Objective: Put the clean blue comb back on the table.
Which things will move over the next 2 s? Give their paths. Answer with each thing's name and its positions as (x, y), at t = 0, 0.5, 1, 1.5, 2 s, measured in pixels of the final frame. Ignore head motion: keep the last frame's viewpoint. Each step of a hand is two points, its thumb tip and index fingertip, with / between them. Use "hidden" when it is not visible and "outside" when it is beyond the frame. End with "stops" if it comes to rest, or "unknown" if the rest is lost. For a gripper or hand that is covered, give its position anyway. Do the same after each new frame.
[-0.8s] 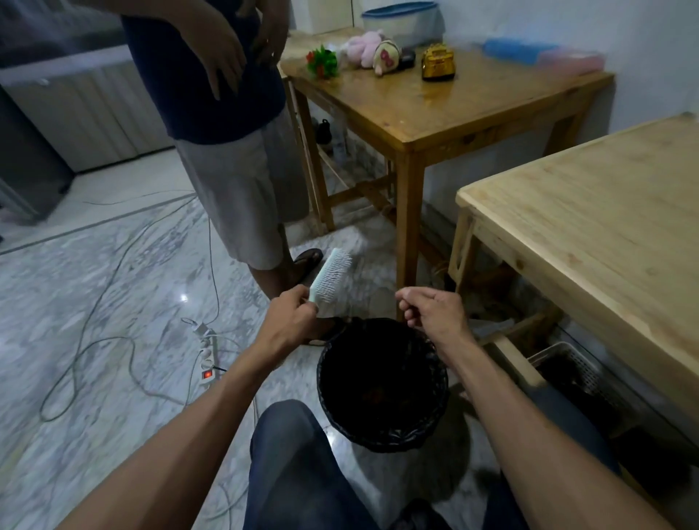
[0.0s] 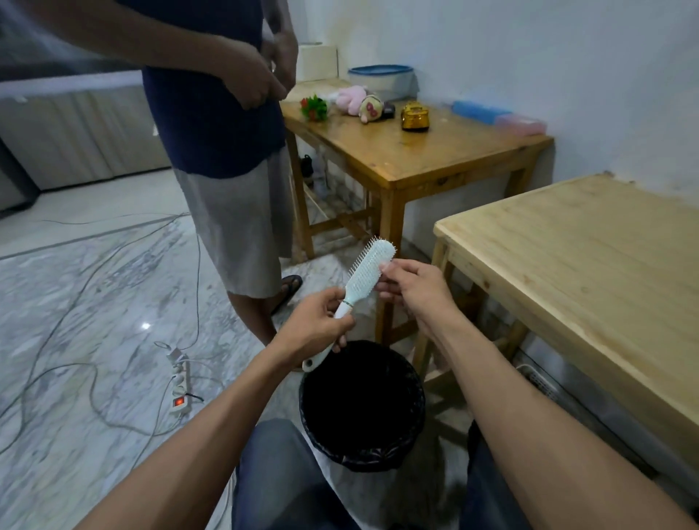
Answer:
light blue comb: (357, 288) (473, 229) (698, 248) outside outside
left hand: (349, 320)/(357, 301) (464, 262)/(458, 245) (684, 290)/(667, 266) outside outside
right hand: (381, 264)/(378, 265) (507, 200)/(499, 207) outside outside outside

